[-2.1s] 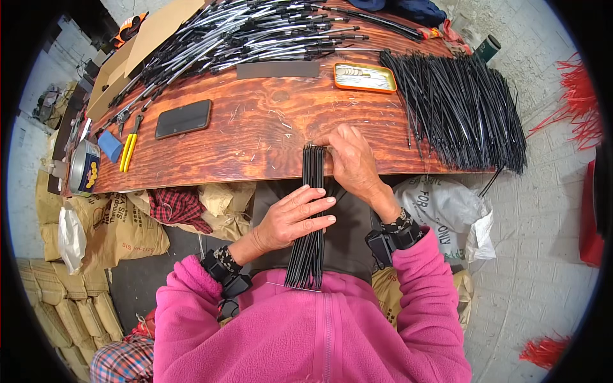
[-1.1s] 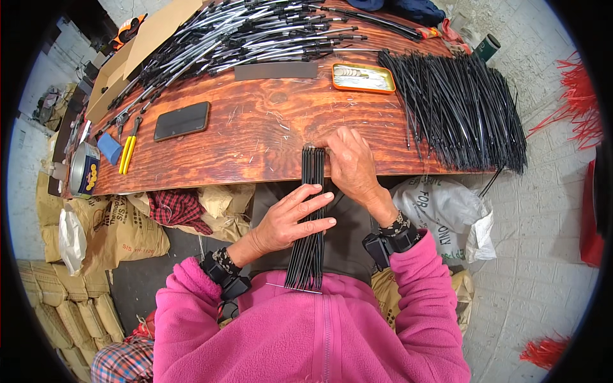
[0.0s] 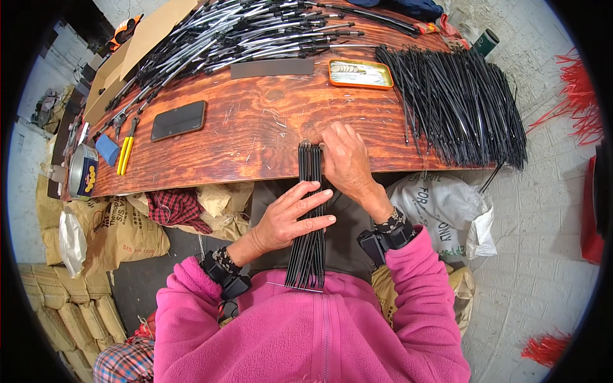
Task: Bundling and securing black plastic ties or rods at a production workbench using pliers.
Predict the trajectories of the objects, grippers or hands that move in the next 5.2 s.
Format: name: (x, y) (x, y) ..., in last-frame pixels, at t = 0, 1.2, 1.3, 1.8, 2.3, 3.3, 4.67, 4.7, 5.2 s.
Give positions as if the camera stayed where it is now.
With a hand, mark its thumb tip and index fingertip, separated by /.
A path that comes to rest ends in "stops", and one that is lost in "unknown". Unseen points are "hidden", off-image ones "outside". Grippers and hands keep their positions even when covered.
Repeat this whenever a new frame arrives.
bundle of wired black umbrella ribs: (307, 216) (308, 216) (308, 218) (308, 216) (308, 216) (304, 205) (318, 224) stops
right hand: (330, 146)/(323, 141) (331, 146)/(324, 141) (328, 147)/(322, 142) (329, 145)/(323, 141) (320, 149)/(309, 137) (360, 146)/(353, 137) (311, 216)/(297, 212) (312, 215)/(298, 213) (329, 205)/(310, 210)

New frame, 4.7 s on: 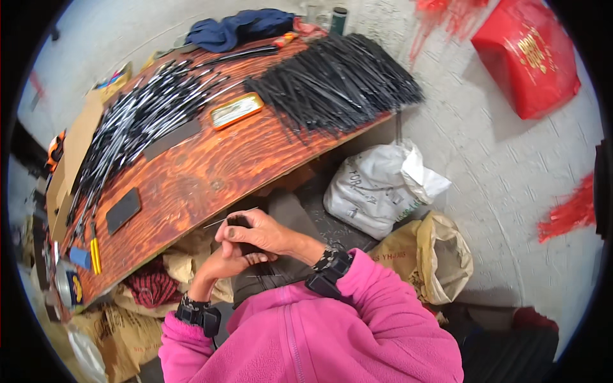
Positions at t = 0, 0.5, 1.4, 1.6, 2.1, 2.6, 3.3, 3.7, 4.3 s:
bundle of wired black umbrella ribs: (245, 239) (251, 240) (265, 275) (265, 279) (247, 256) (248, 233) (264, 229) (263, 231) (252, 210)
left hand: (265, 258)/(269, 253) (267, 269)/(272, 264) (273, 289)/(266, 285) (258, 289)/(255, 266) (208, 221)/(233, 207) (209, 193)/(221, 180) (233, 194)/(238, 189) (236, 200)/(245, 190) (237, 176)/(246, 174)
right hand: (225, 230)/(220, 236) (234, 217)/(229, 230) (250, 280)/(246, 287) (246, 267)/(243, 278) (232, 243)/(230, 257) (230, 205)/(230, 229) (250, 205)/(246, 230) (248, 209)/(245, 231) (238, 191)/(234, 210)

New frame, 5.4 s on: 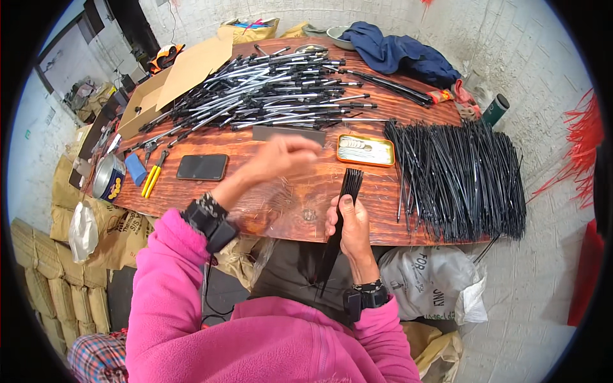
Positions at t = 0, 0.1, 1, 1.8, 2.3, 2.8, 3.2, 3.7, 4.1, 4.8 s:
bundle of wired black umbrella ribs: (339, 228) (338, 226) (343, 245) (285, 276) (292, 264) (288, 264) (297, 260) (300, 254) stops
metal umbrella shaft with black cap: hidden hidden (310, 159) (272, 264) (255, 260) (270, 257) (279, 254) (285, 252) (283, 252) (288, 250)
left hand: (312, 155)/(318, 152) (293, 131)/(296, 125) (280, 221)/(284, 232) (249, 227)/(253, 202) (251, 215)/(259, 192) (270, 220)/(277, 197) (281, 217)/(287, 195) (287, 216)/(293, 200) (284, 219)/(292, 202) (289, 213)/(292, 194)
right hand: (347, 196)/(333, 204) (348, 196)/(334, 204) (362, 210)/(343, 214) (284, 254)/(275, 258) (292, 245)/(283, 248) (289, 247)/(277, 251) (299, 242)/(285, 246) (301, 236)/(287, 243) (300, 241)/(284, 244) (304, 237)/(288, 237)

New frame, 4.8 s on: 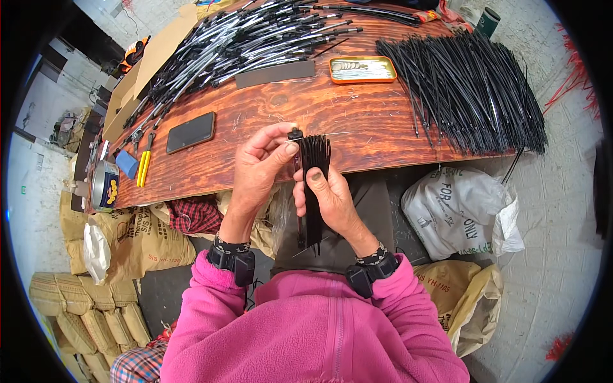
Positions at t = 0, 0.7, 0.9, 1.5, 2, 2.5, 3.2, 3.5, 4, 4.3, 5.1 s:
bundle of wired black umbrella ribs: (314, 191) (305, 200) (303, 204) (296, 204) (298, 205) (292, 207) (290, 194) (291, 196) (290, 204) (283, 211) (291, 203)
metal umbrella shaft with black cap: (300, 190) (295, 198) (292, 202) (288, 204) (290, 206) (286, 208) (287, 195) (287, 196) (285, 206) (281, 214) hidden
left hand: (292, 145)/(291, 124) (283, 158)/(283, 134) (280, 167)/(281, 143) (272, 167)/(275, 147) (267, 167)/(274, 149) (252, 173)/(264, 150) (256, 149)/(263, 130) (255, 155)/(263, 136) (259, 161)/(273, 148) (255, 176)/(271, 168) (271, 160)/(276, 136)
right hand: (315, 167)/(297, 176) (301, 176)/(292, 182) (294, 187)/(296, 184) (291, 189)/(296, 183) (293, 186)/(285, 177) (287, 192)/(277, 188) (281, 170)/(287, 153) (283, 171)/(285, 166) (285, 178)/(282, 185) (282, 195)/(278, 203) (290, 181)/(295, 166)

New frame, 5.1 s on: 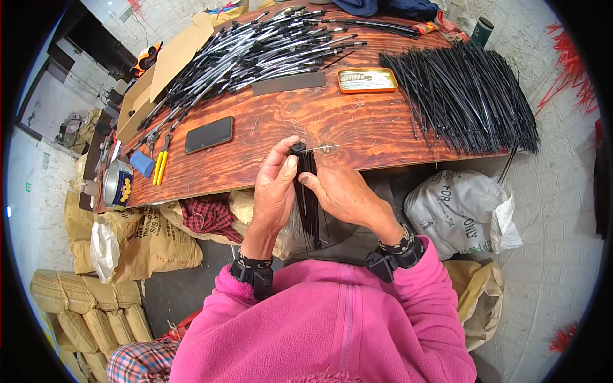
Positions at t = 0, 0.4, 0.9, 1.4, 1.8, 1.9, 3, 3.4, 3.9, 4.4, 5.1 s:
bundle of wired black umbrella ribs: (307, 196) (306, 200) (306, 199) (306, 201) (298, 199) (297, 200) (296, 197) (297, 197) (296, 198) (292, 195) (296, 201)
left hand: (291, 157)/(295, 138) (283, 162)/(289, 143) (285, 159)/(296, 142) (288, 157)/(305, 146) (279, 156)/(291, 142) (277, 157)/(289, 143) (271, 149)/(287, 140) (274, 149)/(289, 141) (274, 157)/(291, 145) (275, 159)/(289, 146) (312, 158)/(319, 147)
right hand: (307, 176)/(311, 165) (304, 184)/(313, 183) (305, 184)/(315, 186) (304, 185)/(316, 190) (294, 184)/(307, 186) (293, 185)/(306, 187) (297, 178)/(305, 181) (299, 175)/(306, 179) (297, 179)/(302, 182) (291, 180)/(299, 180) (325, 149)/(324, 142)

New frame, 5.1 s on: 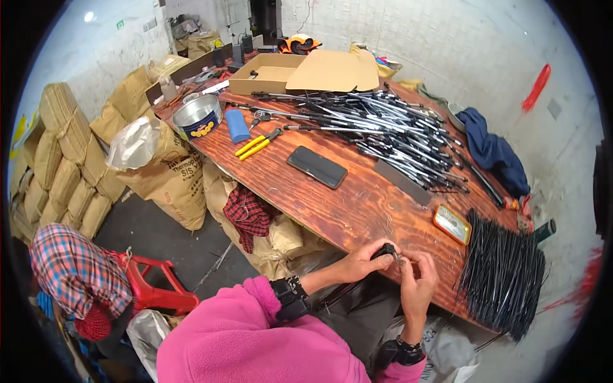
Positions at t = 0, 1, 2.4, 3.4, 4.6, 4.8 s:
bundle of wired black umbrella ribs: (354, 278) (284, 261) (300, 261) (357, 279) (342, 271) (343, 272)
yellow-handled pliers: (259, 144) (259, 149) (306, 141) (406, 272) (362, 263) (363, 263)
left hand: (392, 258)/(398, 253) (288, 239)/(299, 233) (314, 242)/(323, 238) (371, 261)/(378, 254) (349, 251)/(364, 238) (351, 252)/(366, 238)
right hand: (405, 260)/(408, 255) (253, 157)/(250, 151) (312, 125)/(298, 138) (397, 276)/(397, 268) (348, 258)/(350, 254) (348, 260)/(350, 258)

